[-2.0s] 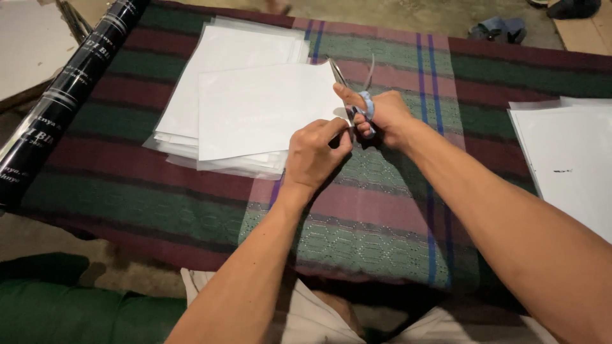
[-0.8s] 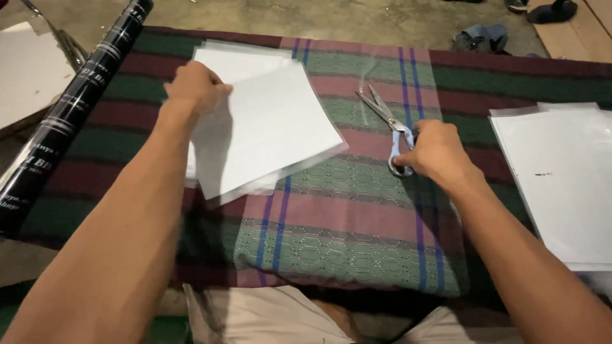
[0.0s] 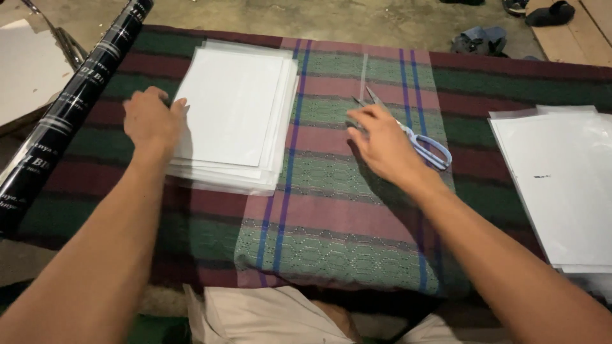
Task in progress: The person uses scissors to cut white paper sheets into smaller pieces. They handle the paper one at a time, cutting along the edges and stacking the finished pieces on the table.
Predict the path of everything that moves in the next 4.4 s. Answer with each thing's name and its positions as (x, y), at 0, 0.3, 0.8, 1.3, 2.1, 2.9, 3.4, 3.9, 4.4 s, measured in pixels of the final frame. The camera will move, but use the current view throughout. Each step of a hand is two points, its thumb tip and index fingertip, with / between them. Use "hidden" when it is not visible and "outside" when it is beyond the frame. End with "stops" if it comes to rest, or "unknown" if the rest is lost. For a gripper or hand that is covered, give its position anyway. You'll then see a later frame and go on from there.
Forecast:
stack of white sheets with black mark: (559, 188) (559, 188) (559, 188) (559, 188) (559, 188) outside outside outside outside
thin clear plastic strip: (363, 84) (360, 88) (406, 121) (387, 304) hidden hidden hidden hidden hidden
left hand: (181, 101)/(162, 99) (233, 98)/(224, 79) (371, 137)/(369, 140) (422, 272)/(390, 259) (501, 180)/(497, 170) (544, 171)/(529, 168) (599, 177)/(559, 153) (568, 202)/(541, 154) (575, 201)/(544, 177)
right hand: (351, 130)/(346, 116) (352, 125)/(354, 136) (407, 118)/(401, 111) (421, 154)/(410, 150) (511, 185)/(521, 172) outside outside outside outside

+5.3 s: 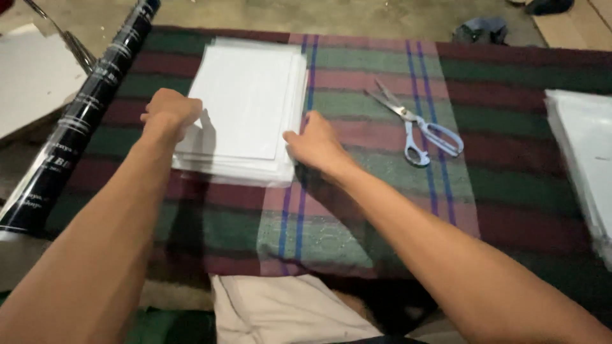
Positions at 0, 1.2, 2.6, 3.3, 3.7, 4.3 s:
single laminated white sheet: (239, 101) (239, 101) (211, 128) (209, 128) (206, 127) (218, 135)
stack of laminated white sheets: (244, 112) (209, 135) (210, 137) (209, 136) (207, 137) (220, 145)
left hand: (198, 111)/(173, 108) (183, 134)/(155, 131) (179, 128)/(147, 126) (173, 127)/(142, 124) (177, 138)/(147, 136) (199, 148)/(190, 157)
right hand: (286, 134)/(302, 124) (251, 150)/(270, 147) (251, 162)/(263, 155) (255, 160)/(270, 159) (251, 156)/(269, 154) (237, 141)/(273, 141)

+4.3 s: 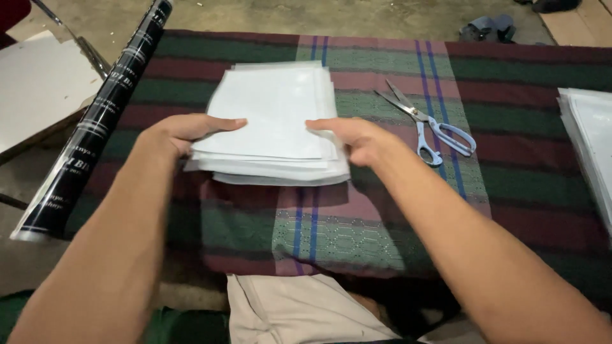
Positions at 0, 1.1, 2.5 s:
single laminated white sheet: (266, 113) (409, 114) outside
stack of laminated white sheets: (271, 124) (420, 125) outside
left hand: (248, 124)/(232, 131) (406, 110)/(383, 99) (603, 163)/(560, 148)
right hand: (292, 123)/(321, 128) (461, 141)/(482, 117) outside

